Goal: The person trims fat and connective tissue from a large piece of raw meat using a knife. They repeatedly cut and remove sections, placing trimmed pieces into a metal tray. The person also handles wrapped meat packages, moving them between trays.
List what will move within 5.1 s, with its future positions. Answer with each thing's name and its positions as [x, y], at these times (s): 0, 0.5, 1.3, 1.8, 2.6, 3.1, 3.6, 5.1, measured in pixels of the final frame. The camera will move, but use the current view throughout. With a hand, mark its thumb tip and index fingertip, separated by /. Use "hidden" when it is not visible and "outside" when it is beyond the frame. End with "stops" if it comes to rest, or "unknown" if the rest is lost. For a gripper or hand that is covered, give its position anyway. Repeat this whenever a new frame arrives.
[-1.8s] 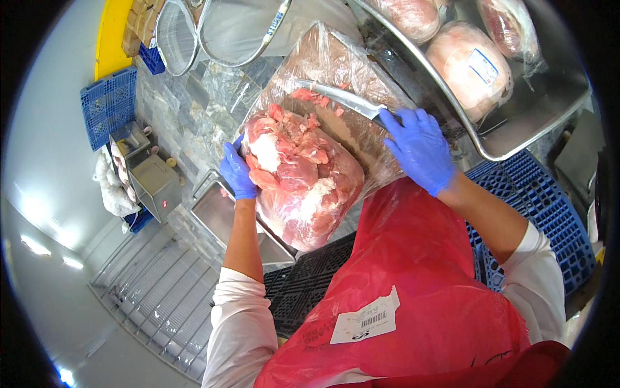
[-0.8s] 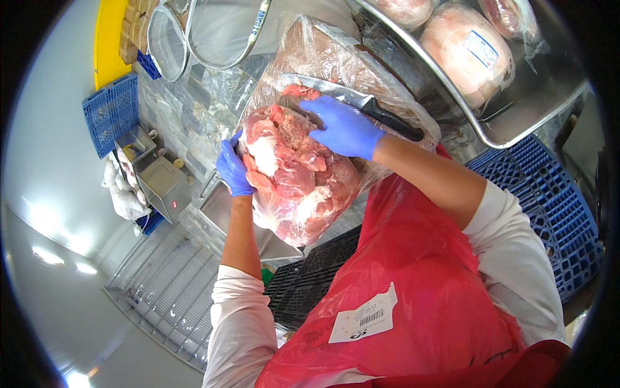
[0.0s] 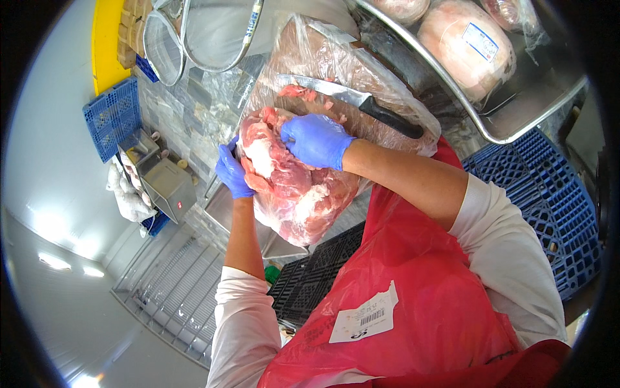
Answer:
black-handled knife: [357, 99] [356, 98] [362, 162] [347, 149] [323, 153] [364, 165] [376, 163] [323, 115]
left hand: [221, 144]/[238, 138] [221, 143]/[238, 137] [225, 163]/[245, 157] [235, 173]/[250, 167] [234, 177]/[239, 175] [266, 167]/[240, 168] [260, 185]/[245, 179] [272, 185]/[257, 176]
right hand: [290, 144]/[290, 142] [389, 118]/[388, 108] [412, 184]/[388, 163] [389, 161]/[368, 143] [370, 193]/[345, 158] [414, 193]/[383, 159] [419, 180]/[399, 159] [320, 104]/[332, 104]

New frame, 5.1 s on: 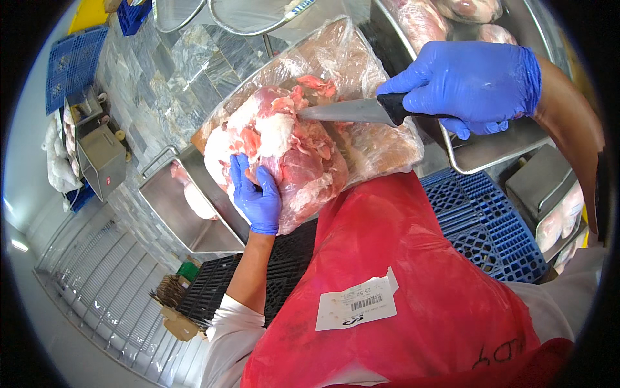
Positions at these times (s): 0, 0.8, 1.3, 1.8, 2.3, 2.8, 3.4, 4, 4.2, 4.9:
large piece of raw meat: [277, 158] [266, 159] [268, 161] [266, 159] [264, 161] [256, 160] [262, 162] stops
black-handled knife: [374, 110] [330, 150] [356, 146] [365, 116] [325, 158] [365, 137] [326, 147] [373, 133] [387, 125] [352, 157]
left hand: [258, 167]/[242, 155] [238, 169]/[226, 168] [234, 169]/[244, 182] [230, 172]/[239, 176] [232, 178]/[241, 186] [224, 178]/[216, 171] [228, 181]/[236, 187] [225, 176]/[224, 170] [226, 178]/[222, 169] [229, 180]/[216, 162]
right hand: [415, 103]/[396, 104] [359, 183]/[348, 152] [375, 171]/[364, 151] [399, 140]/[377, 123] [348, 189]/[340, 165] [398, 165]/[382, 145] [357, 182]/[345, 155] [413, 162]/[394, 140] [425, 153]/[405, 130] [379, 187]/[368, 162]

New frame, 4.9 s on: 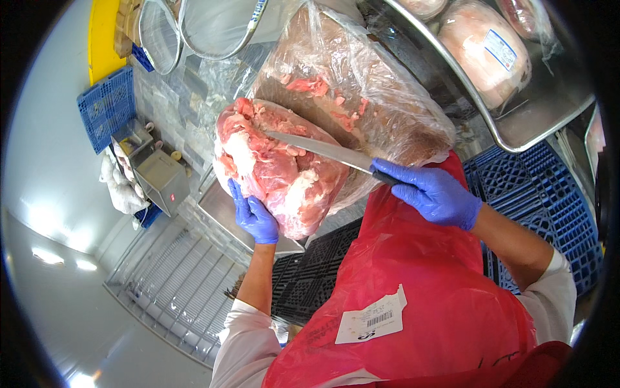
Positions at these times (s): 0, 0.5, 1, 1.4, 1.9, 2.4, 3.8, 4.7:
black-handled knife: [353, 158] [343, 134] [325, 154] [348, 128] [320, 148] [373, 146] [328, 165] [345, 162]
left hand: [249, 196]/[236, 181] [253, 195]/[238, 181] [254, 196]/[240, 180] [248, 195]/[233, 179] [258, 183]/[232, 180] [261, 188]/[227, 178] [264, 191]/[234, 177] [266, 194]/[234, 178]
right hand: [392, 189]/[374, 161] [398, 148]/[367, 129] [359, 184]/[349, 158] [400, 145]/[374, 120] [355, 175]/[342, 148] [416, 179]/[400, 150] [359, 190]/[348, 167] [380, 188]/[365, 167]

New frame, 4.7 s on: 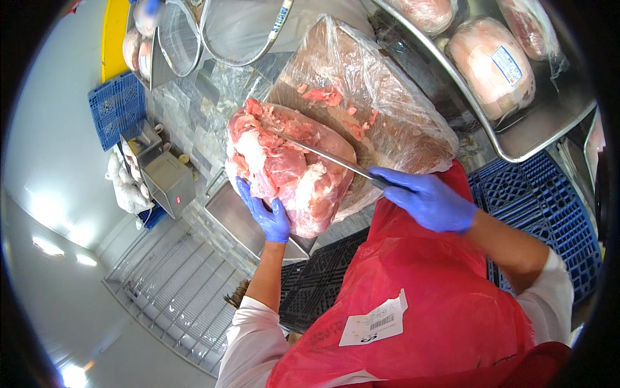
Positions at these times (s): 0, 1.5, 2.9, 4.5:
black-handled knife: [356, 168] [316, 157] [325, 148] [339, 131]
right hand: [387, 193]/[374, 173] [355, 176]/[349, 152] [356, 169]/[348, 148] [371, 177]/[372, 143]

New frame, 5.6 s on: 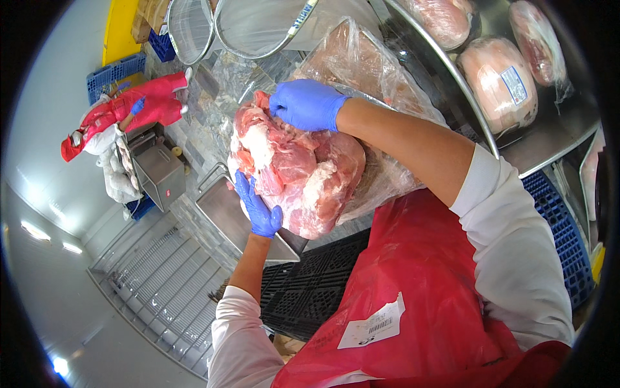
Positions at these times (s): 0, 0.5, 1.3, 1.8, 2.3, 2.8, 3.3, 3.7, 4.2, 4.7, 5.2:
large piece of raw meat: [296, 168] hidden hidden [295, 163] [290, 163] [293, 164] [296, 165] [296, 161] [295, 165] [296, 172] [307, 155]
right hand: [280, 117]/[275, 115] [278, 124]/[277, 119] [283, 116]/[281, 112] [304, 126]/[297, 124] [336, 160]/[327, 159] [360, 167]/[366, 161] [361, 162]/[362, 138] [355, 153]/[357, 127] [265, 132]/[245, 106] [314, 124]/[297, 106] [348, 87]/[331, 102]

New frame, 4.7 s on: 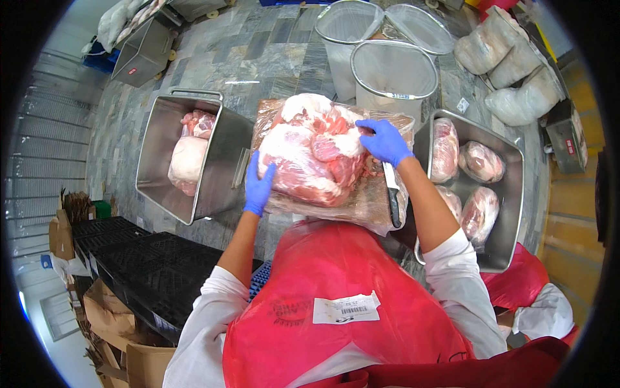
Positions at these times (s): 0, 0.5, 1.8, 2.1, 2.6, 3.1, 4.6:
large piece of raw meat: [313, 151] [322, 151] [316, 146] [313, 141] [317, 141] [323, 149] [276, 138]
black-handled knife: [390, 179] [390, 179] [390, 179] [390, 179] [390, 179] [388, 185] [400, 193]
left hand: [273, 166]/[259, 153] [267, 137]/[268, 132] [266, 152]/[278, 150] [324, 149]/[305, 118] [334, 165]/[320, 118] [335, 147]/[317, 110] [279, 77]/[280, 91]
right hand: [362, 140]/[360, 125] [386, 145]/[363, 142] [361, 113]/[369, 112] [350, 147]/[370, 134] [340, 154]/[341, 151] [381, 197]/[384, 192] [394, 219]/[392, 196]

